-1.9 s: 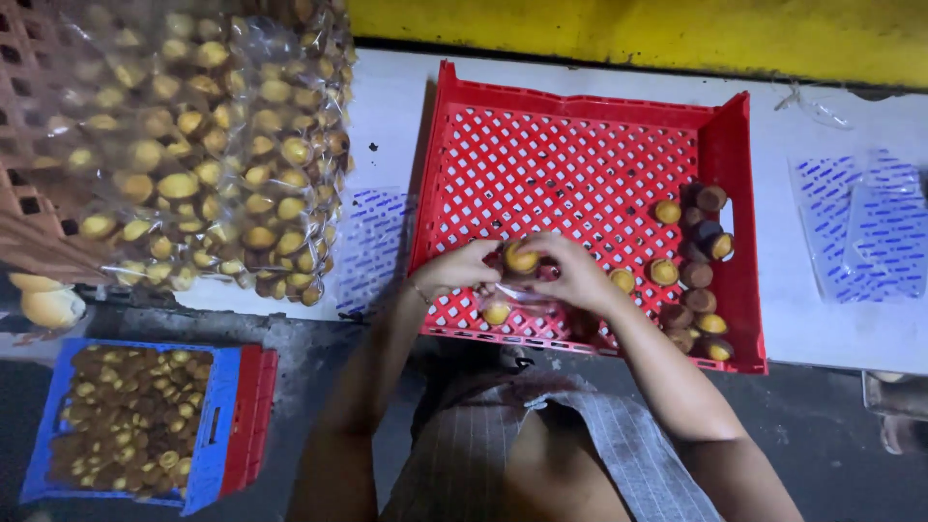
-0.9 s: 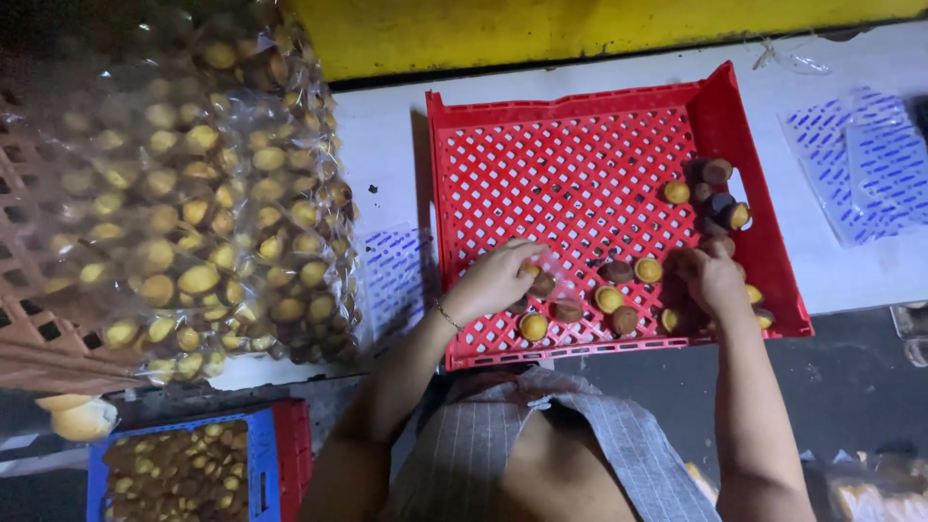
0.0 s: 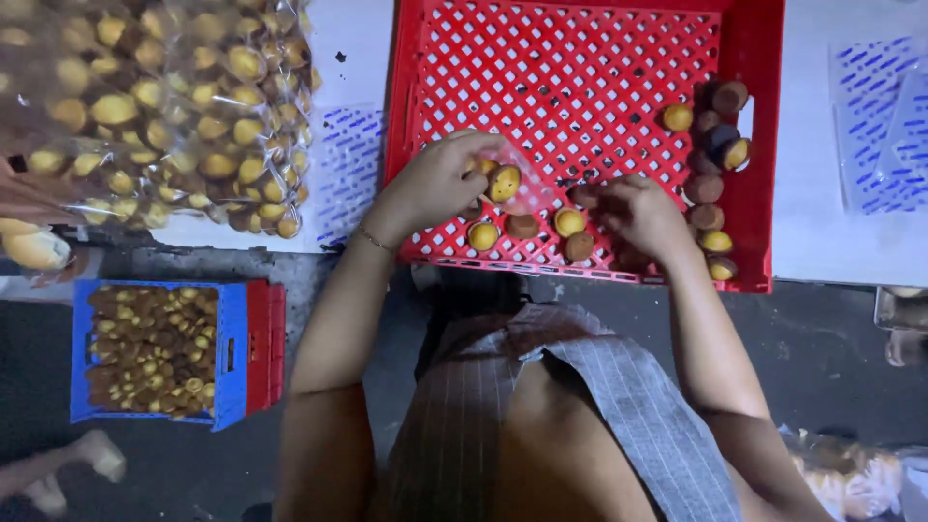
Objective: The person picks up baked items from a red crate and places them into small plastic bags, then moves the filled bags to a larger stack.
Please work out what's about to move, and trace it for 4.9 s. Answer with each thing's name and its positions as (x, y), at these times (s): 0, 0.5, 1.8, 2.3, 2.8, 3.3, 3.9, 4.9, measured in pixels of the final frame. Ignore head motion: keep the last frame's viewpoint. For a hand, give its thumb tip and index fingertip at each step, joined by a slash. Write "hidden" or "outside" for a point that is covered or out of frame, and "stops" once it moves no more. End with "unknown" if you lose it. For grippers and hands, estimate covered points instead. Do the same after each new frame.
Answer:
small clear plastic bag: hidden hidden hidden (355, 174) (550, 244) (465, 243) (431, 237) (448, 275)
stack of small round cakes: hidden hidden hidden hidden hidden (576, 220) (528, 219) (535, 213)
left hand: (478, 188)/(513, 150) (484, 172)/(517, 142) (267, 2)/(272, 14) (349, 182)/(354, 190) (541, 270)/(541, 264) (432, 237)/(447, 222) (381, 228)/(409, 229) (395, 258)/(425, 256)
right hand: (610, 216)/(608, 192) (482, 189)/(495, 183) (576, 197)/(575, 190) (501, 220)/(492, 202) (549, 191)/(546, 189) (728, 161)/(731, 147) (533, 247)/(525, 207) (526, 231)/(528, 210)

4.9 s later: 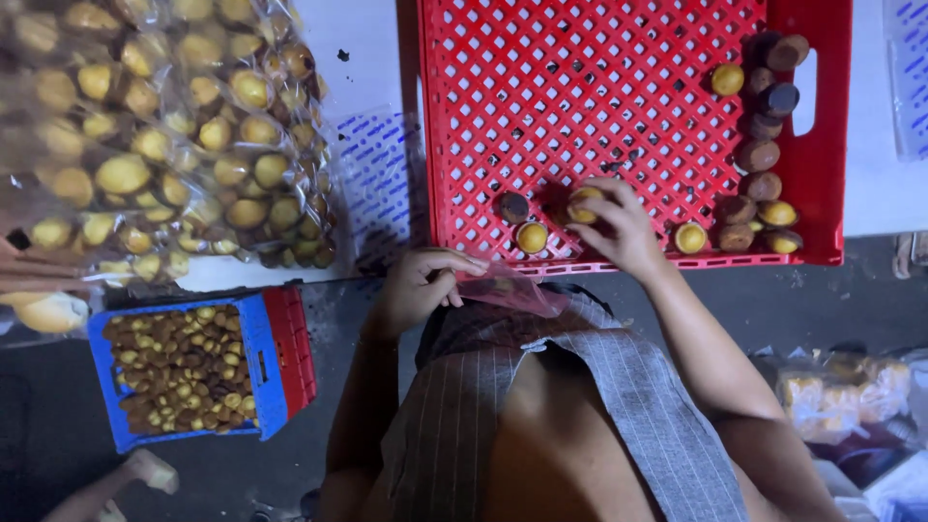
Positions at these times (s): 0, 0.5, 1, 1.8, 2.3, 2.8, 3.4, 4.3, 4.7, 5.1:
small clear plastic bag: (508, 290) (564, 282) (519, 171) (533, 204) (554, 227) (560, 225) (529, 195) outside outside hidden
small clear plastic bag: hidden hidden hidden hidden hidden hidden hidden hidden (357, 183) (393, 196)
stack of small round cakes: (584, 206) (510, 193) (516, 202) (525, 215) (528, 224) (533, 235) hidden hidden hidden hidden
left hand: (448, 279)/(481, 273) (514, 282)/(540, 265) (533, 205)/(564, 162) (501, 199)/(530, 177) (532, 228)/(568, 188) (520, 220)/(545, 172) (514, 198)/(545, 150) outside (365, 190)/(371, 174) (404, 206)/(407, 204)
right hand: (570, 222)/(573, 201) (507, 213)/(492, 177) (539, 193)/(530, 181) (590, 219)/(597, 203) (568, 229)/(558, 223) (610, 256)/(588, 235) (523, 197)/(528, 188) (568, 219)/(560, 211) (596, 223)/(585, 214) (554, 249)/(543, 220)

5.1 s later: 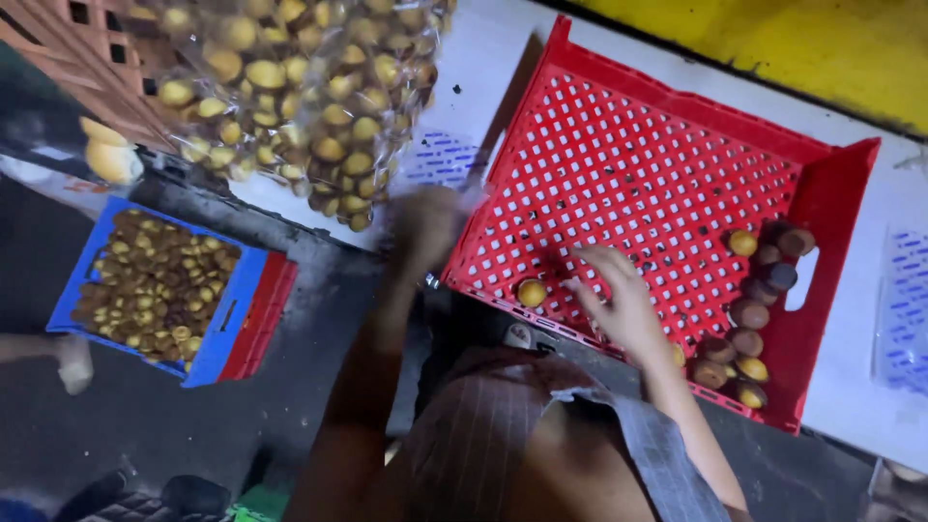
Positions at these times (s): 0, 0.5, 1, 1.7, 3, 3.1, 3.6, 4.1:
small clear plastic bag: (452, 196) (609, 336) (494, 260) (503, 260) (504, 291) (507, 282) (556, 286) (541, 238)
stack of small round cakes: hidden hidden hidden hidden (631, 271) (629, 268) (603, 214) (540, 243)
small round yellow cake: (742, 244) (742, 244) (729, 227) (687, 232) hidden hidden hidden hidden
left hand: (457, 208)/(460, 208) (580, 328)/(575, 328) (476, 235)/(496, 237) (486, 232)/(501, 239) (447, 276)/(480, 259) (448, 277)/(483, 256) (530, 262)/(556, 247) (519, 247)/(566, 226)
right hand: (570, 286)/(572, 257) (599, 277)/(591, 280) (726, 231)/(765, 208) (717, 306)/(732, 299) (628, 278)/(642, 260) (616, 289)/(629, 254) (580, 241)/(612, 193) (535, 264)/(552, 242)

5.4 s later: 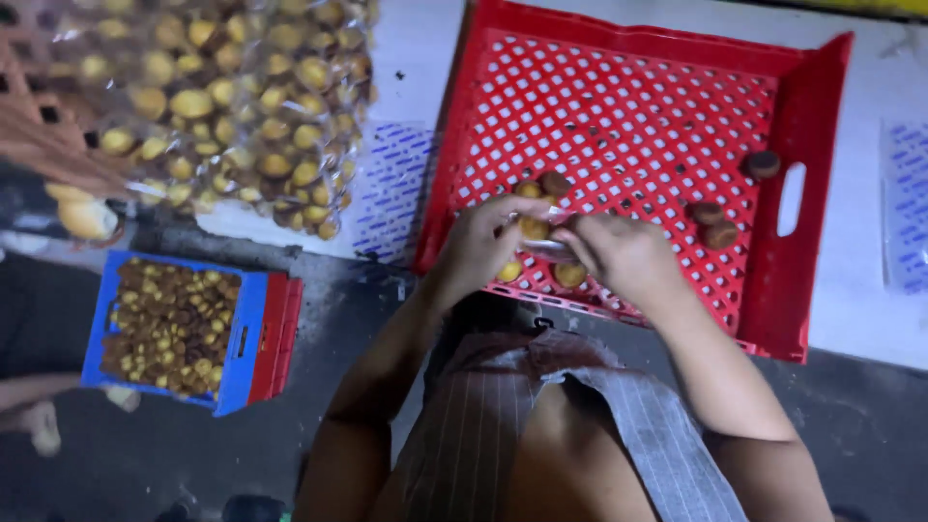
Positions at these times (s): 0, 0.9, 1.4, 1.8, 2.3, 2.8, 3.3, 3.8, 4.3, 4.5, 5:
small clear plastic bag: (539, 232) outside outside hidden hidden hidden hidden hidden hidden hidden hidden
small clear plastic bag: hidden hidden (376, 166) (399, 182) (557, 283) (514, 292) (437, 242) (416, 231) (452, 265) (514, 267) (526, 242)
stack of small round cakes: (529, 191) (529, 191) (529, 191) (529, 191) (529, 191) (529, 191) (532, 187) (527, 193) (532, 204) (574, 146) (545, 234)
left hand: (518, 231)/(550, 199) outside (383, 156)/(390, 144) (416, 189)/(411, 206) (528, 321)/(534, 315) (494, 311)/(477, 301) (388, 222)/(405, 218) (368, 192)/(391, 190) (391, 239)/(419, 233) (469, 253)/(489, 245) (524, 263)/(533, 228)
right hand: (565, 238)/(573, 228) (583, 265)/(581, 257) (593, 248)/(597, 263) (568, 249)/(570, 232) (560, 247)/(554, 246) (506, 285)/(505, 294) (527, 203)/(561, 180) (515, 213)/(525, 185) (521, 220)/(518, 199) (561, 169)/(562, 126) (527, 261)/(513, 257)

